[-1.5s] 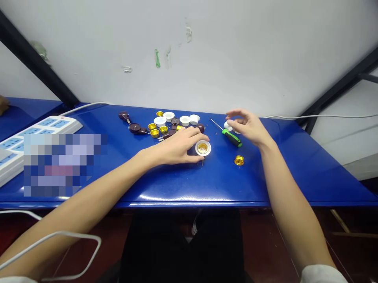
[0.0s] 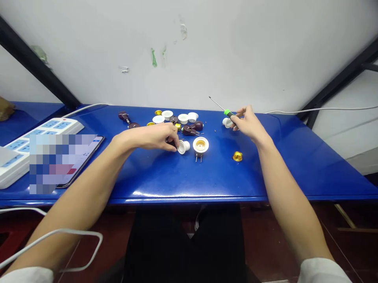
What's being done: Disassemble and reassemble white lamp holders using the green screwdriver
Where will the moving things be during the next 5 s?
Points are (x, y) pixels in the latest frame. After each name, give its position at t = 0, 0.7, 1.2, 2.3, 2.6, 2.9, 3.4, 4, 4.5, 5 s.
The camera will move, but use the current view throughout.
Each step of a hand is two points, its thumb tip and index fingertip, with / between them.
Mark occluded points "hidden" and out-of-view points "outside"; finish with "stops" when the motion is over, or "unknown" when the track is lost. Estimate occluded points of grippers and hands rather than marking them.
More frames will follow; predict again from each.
green and black screwdriver: (228, 113) (228, 114) (227, 114) (227, 115) (226, 114) (223, 116) (214, 118) (207, 124) stops
white plastic socket shell: (184, 146) (184, 145) (182, 135) stops
small metal screw: hidden hidden (175, 155) (176, 156) (176, 157) (176, 142) (176, 116) (173, 110) stops
left hand: (179, 151)/(179, 151) (186, 148)/(187, 144) (183, 134)/(183, 134) (172, 156)/(172, 159) (173, 157)/(174, 159) (174, 159)/(179, 160) (179, 116)/(179, 119) (176, 110)/(173, 111) stops
right hand: (227, 117)/(238, 113) (226, 117)/(238, 113) (226, 118)/(238, 114) (227, 118)/(238, 115) (226, 118)/(237, 115) (223, 118)/(236, 116) (219, 122)/(221, 118) (212, 124)/(209, 125) stops

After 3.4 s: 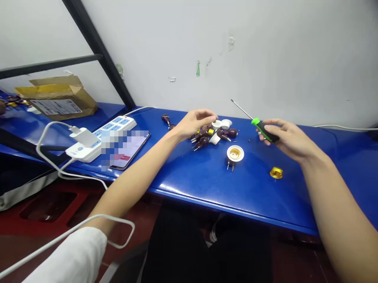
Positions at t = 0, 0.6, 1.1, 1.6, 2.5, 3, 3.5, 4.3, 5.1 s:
green and black screwdriver: (256, 123) (249, 129) (249, 128) (248, 128) (249, 133) (250, 134) (250, 131) stops
left hand: (219, 119)/(217, 121) (217, 112)/(213, 113) (216, 113)/(213, 113) (216, 113)/(213, 113) (216, 118)/(216, 118) (218, 122)/(218, 121) (219, 118)/(216, 114) (218, 116)/(216, 111) (218, 117)/(216, 109)
right hand: (261, 128)/(262, 124) (253, 130)/(248, 129) (253, 128)/(247, 129) (253, 129)/(247, 129) (253, 134)/(249, 133) (253, 134)/(250, 135) (251, 129)/(247, 132) stops

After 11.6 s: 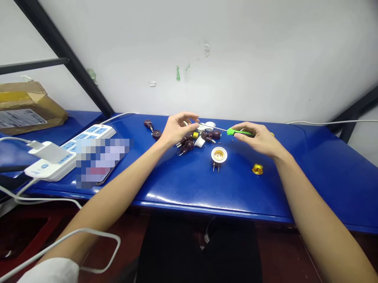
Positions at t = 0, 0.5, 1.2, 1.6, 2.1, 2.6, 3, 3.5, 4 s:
green and black screwdriver: (231, 132) (231, 132) (231, 133) (231, 133) (232, 131) (259, 126) (337, 125) (340, 128) (312, 142)
small metal screw: (198, 123) (199, 123) (199, 125) (199, 125) (199, 124) (223, 117) (263, 118) (255, 111) (233, 141)
left hand: (200, 127)/(198, 118) (201, 127)/(197, 121) (202, 127)/(197, 122) (201, 128)/(198, 124) (201, 127)/(199, 119) (196, 139)/(206, 119) (214, 169)/(227, 139) (224, 164)/(228, 141) (222, 163)/(227, 147)
right hand: (232, 135)/(230, 131) (232, 135)/(229, 132) (232, 135)/(229, 133) (232, 135)/(229, 133) (233, 134)/(230, 131) (261, 128)/(257, 126) (351, 128)/(343, 125) (360, 135)/(350, 128) (337, 147)/(320, 141)

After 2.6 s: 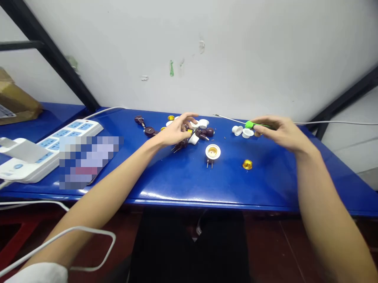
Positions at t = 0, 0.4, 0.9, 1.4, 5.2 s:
green and black screwdriver: (250, 125) (314, 126) (316, 128) (294, 140) hidden
small metal screw: (217, 116) (253, 118) (247, 111) (227, 139) hidden
left hand: (190, 137)/(200, 117) (208, 166)/(221, 137) (217, 161)/(221, 139) (215, 160)/(220, 144) (217, 160)/(222, 146)
right hand: (252, 127)/(247, 125) (325, 128)/(318, 126) (331, 134)/(324, 129) (313, 145)/(301, 139) unknown

